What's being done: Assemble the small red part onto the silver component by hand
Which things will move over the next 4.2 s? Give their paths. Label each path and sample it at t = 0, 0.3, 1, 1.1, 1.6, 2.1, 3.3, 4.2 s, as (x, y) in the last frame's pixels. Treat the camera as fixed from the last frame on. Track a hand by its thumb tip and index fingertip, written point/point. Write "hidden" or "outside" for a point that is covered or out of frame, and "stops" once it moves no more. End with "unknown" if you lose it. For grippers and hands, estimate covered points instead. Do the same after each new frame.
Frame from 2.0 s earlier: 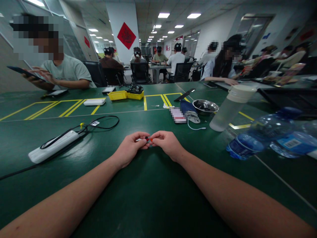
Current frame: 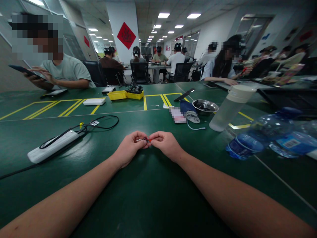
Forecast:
right hand: (151, 143)/(149, 139) (152, 140)/(151, 137) (150, 142)/(150, 140) (150, 142)/(150, 140) (150, 144)/(148, 138) (147, 145)/(147, 137) (151, 140)/(152, 136) (152, 135)/(150, 137)

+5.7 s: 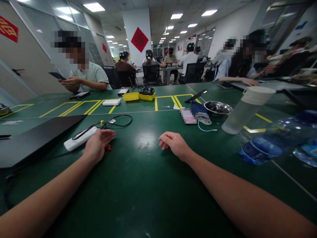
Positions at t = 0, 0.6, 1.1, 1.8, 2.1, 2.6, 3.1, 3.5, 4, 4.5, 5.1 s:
small silver component: (106, 146) (156, 144) (158, 142) (156, 138) (157, 136) stops
small red part: (109, 149) hidden hidden hidden (162, 139) (163, 135) stops
left hand: (100, 129)/(111, 131) (162, 147)/(157, 144) (157, 146)/(162, 139) (156, 140)/(158, 139) (156, 137)/(157, 133) (158, 137)/(160, 131) stops
right hand: (161, 137)/(160, 141) (170, 139)/(165, 132) (166, 144)/(159, 136) (163, 143)/(161, 140) (163, 143)/(162, 144) (164, 137)/(162, 134) stops

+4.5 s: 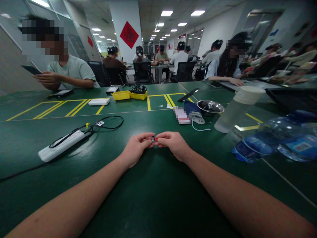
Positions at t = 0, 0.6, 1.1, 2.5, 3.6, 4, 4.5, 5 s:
right hand: (157, 140)/(155, 138) (157, 140)/(155, 138) (157, 140)/(155, 138) (158, 138)/(156, 139) (158, 141)/(155, 139) (158, 141)/(156, 139) (158, 141)/(156, 140) (163, 139)/(162, 138)

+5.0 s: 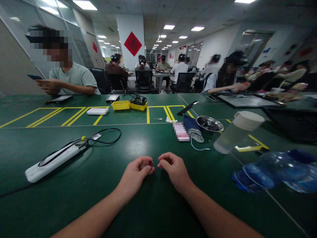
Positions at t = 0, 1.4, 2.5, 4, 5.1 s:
small red part: (159, 160) (157, 166) (156, 167) stops
right hand: (161, 161)/(160, 160) (160, 167)/(156, 167) (159, 168)/(155, 167) (157, 163)/(155, 159) (155, 168)/(154, 164)

